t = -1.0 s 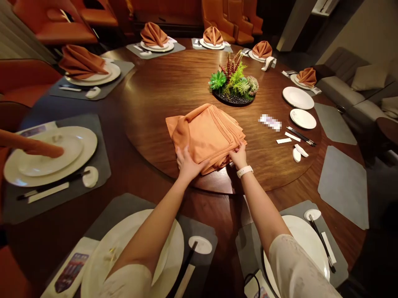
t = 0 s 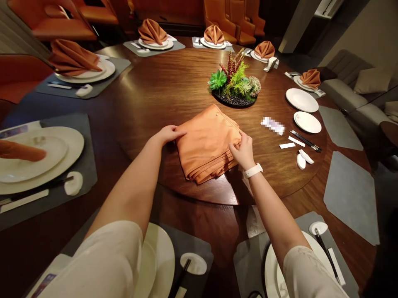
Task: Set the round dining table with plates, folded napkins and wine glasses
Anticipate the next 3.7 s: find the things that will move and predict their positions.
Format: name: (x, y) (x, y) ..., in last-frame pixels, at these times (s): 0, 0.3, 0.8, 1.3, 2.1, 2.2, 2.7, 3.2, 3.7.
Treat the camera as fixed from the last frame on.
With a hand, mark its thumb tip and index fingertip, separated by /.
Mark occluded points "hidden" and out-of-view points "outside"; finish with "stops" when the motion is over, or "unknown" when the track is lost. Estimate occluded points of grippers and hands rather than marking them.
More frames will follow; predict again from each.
stack of orange cloth napkins: (208, 143) (211, 149) (215, 172) (219, 143) (154, 131) (155, 128) (157, 125) (172, 138) hidden
orange cloth napkin: hidden hidden hidden hidden hidden hidden hidden (206, 153) (203, 188)
left hand: (186, 131)/(181, 130) (196, 142)/(194, 134) (207, 181)/(210, 159) (208, 156)/(206, 146) (154, 148)/(160, 144) (157, 153)/(159, 143) (194, 133)/(196, 123) (197, 159)/(199, 159) (195, 200)/(202, 195)
right hand: (231, 144)/(238, 131) (218, 134)/(208, 122) (226, 147)/(223, 148) outside/(306, 81) (222, 159)/(216, 152) (224, 158)/(225, 146) (228, 149)/(227, 150) (229, 177)/(227, 165) (224, 208)/(226, 211)

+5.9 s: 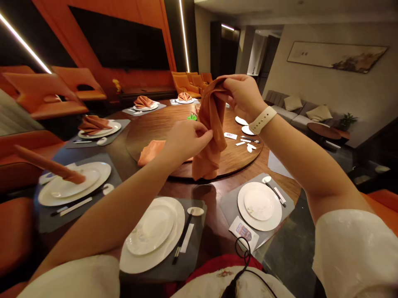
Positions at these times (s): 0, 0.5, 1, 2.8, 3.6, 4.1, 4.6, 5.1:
orange cloth napkin: (210, 132) (215, 139) (205, 129) (206, 109) (205, 148) (207, 156) (206, 155) (206, 152)
left hand: (213, 131)/(208, 139) (227, 126)/(214, 134) (203, 130)/(198, 134) unknown
right hand: (221, 85)/(218, 78) (199, 85)/(211, 81) (211, 86)/(219, 81) (228, 100)/(234, 107) (222, 163)/(220, 158) (226, 173)/(225, 174) (223, 167)/(224, 162) (225, 163)/(223, 165)

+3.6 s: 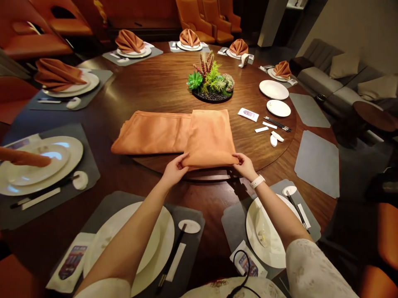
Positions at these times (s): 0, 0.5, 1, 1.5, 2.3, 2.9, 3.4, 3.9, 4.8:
orange cloth napkin: (210, 139) (213, 149) (212, 146) (213, 143) (212, 157) (211, 159) (212, 168) (210, 163) (207, 175)
left hand: (190, 167)/(189, 153) (194, 181)/(196, 180) (197, 167)/(189, 155) (191, 164)/(195, 158) (197, 173)/(186, 166) (192, 176)/(194, 170) (194, 187)/(194, 180) (195, 170)/(196, 166) (193, 163)/(195, 152)
right hand: (233, 166)/(232, 157) (237, 177)/(235, 179) (234, 165)/(236, 159) (237, 163)/(234, 165) (236, 170)/(238, 164) (236, 170)/(233, 173) (236, 177)/(234, 178) (230, 165)/(228, 166) (230, 177)/(217, 167)

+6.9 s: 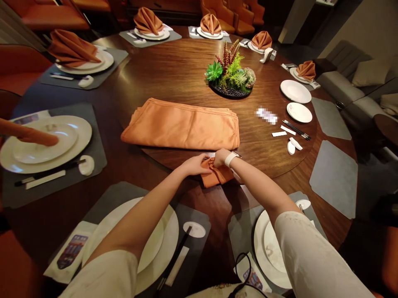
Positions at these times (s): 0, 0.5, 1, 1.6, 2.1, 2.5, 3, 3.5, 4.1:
orange cloth napkin: (215, 172) (225, 169) (228, 166) (225, 165) (227, 179) (256, 270) (297, 254) (290, 249) (282, 242)
left hand: (211, 169)/(211, 160) (223, 179)/(225, 181) (224, 171)/(223, 172) (218, 160)/(215, 161) (213, 176)/(210, 170) (252, 237)/(249, 241) (285, 246)/(283, 243) (278, 252)/(269, 241) (265, 251)/(257, 240)
right hand: (215, 165)/(213, 161) (232, 180)/(228, 168) (235, 169)/(232, 166) (231, 176)/(224, 168) (232, 190)/(231, 183) (271, 296)/(261, 272) (304, 261)/(300, 250) (306, 235)/(300, 236) (301, 229)/(301, 234)

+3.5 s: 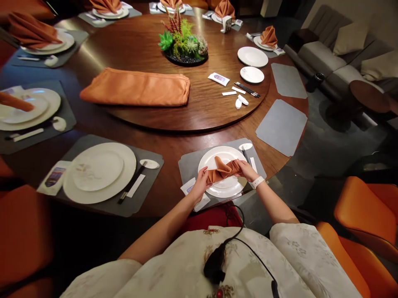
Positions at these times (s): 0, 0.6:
right hand: (236, 160)/(233, 163) (240, 163)/(242, 167)

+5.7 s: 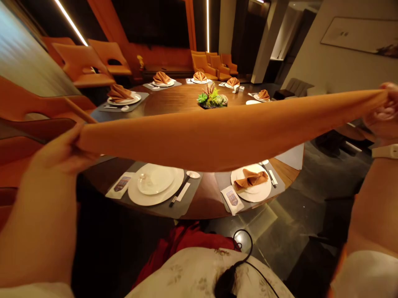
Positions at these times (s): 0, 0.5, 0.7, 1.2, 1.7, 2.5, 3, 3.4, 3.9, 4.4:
orange cloth napkin: (224, 134) (196, 108) (188, 96) (189, 123) (184, 122) (184, 122) (168, 116) (189, 128) stops

